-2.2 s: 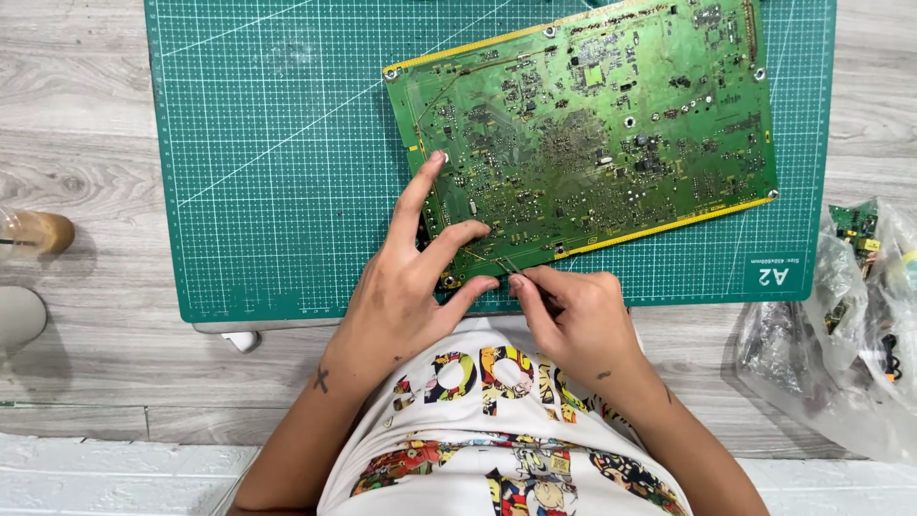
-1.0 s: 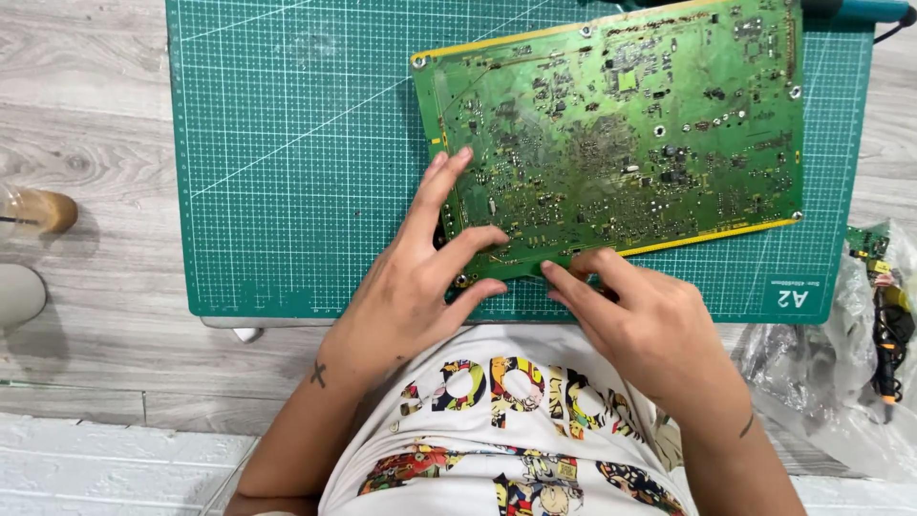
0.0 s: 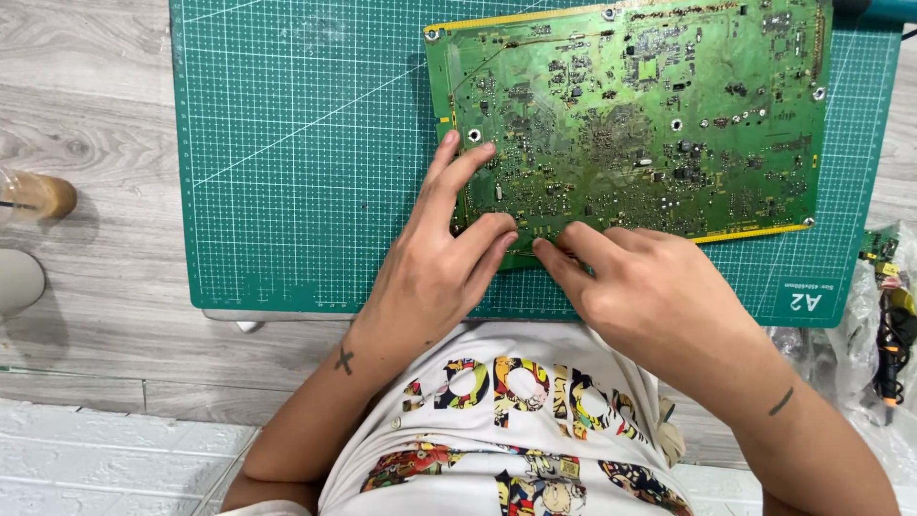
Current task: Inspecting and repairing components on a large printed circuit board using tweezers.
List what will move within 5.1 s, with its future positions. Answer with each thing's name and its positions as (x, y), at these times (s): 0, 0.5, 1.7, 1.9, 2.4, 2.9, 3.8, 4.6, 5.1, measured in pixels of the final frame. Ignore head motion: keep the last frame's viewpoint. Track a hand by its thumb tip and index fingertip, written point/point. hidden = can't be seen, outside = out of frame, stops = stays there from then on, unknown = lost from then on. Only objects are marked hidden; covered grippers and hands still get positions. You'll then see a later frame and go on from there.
large green circuit board with yellow edges: (628, 129) (625, 129) (624, 131) (625, 131) (629, 135) (632, 134) (632, 134) (556, 160) (516, 193)
metal tweezers: (553, 259) (536, 252) (527, 253) (510, 264) (539, 265) (543, 263) (904, 131) hidden hidden
left hand: (509, 236)/(509, 226) (508, 233)/(504, 217) (505, 230)/(501, 214) (503, 230)/(502, 213) (510, 242)/(502, 232) (436, 250)/(431, 252) (212, 199)/(230, 256) (337, 177)/(282, 161) (367, 90)/(315, 70)
right hand: (579, 284)/(550, 237) (560, 265)/(549, 247) (549, 267)/(541, 254) (537, 276)/(526, 259) (555, 278)/(551, 261) (558, 271)/(556, 260) (859, 125)/(897, 102) (766, 222)/(786, 203) (683, 277)/(691, 264)

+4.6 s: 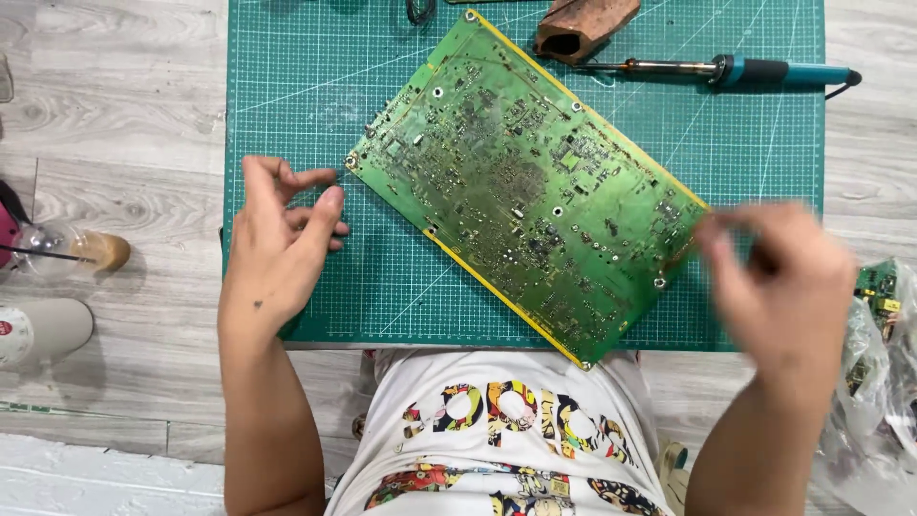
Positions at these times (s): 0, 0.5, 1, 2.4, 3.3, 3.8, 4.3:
large green circuit board with yellow edges: (527, 191) (493, 219) (505, 245) (521, 238) stops
left hand: (337, 195)/(294, 182) (364, 127)/(325, 113) (432, 102)/(398, 70) (436, 68)/(442, 61) (430, 64)/(436, 55) (431, 69)/(437, 60) (429, 72)/(435, 61)
right hand: (701, 235)/(714, 217) (635, 283)/(644, 274) (621, 255)/(613, 218) (491, 91)/(480, 75) (485, 87)/(475, 76) (476, 89)/(487, 90) (473, 94)/(476, 89)

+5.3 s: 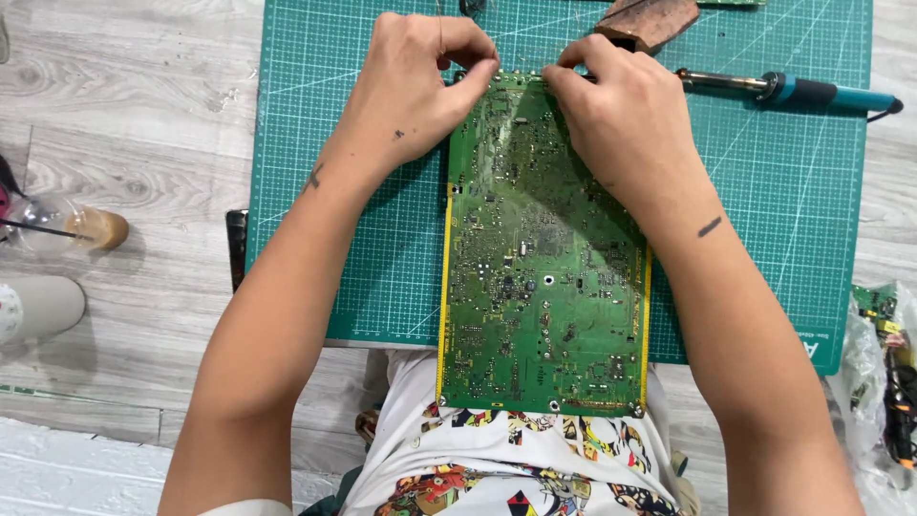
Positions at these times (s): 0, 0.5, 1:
left hand: (486, 61)/(496, 56) (483, 28)/(487, 31) (488, 86)/(496, 63)

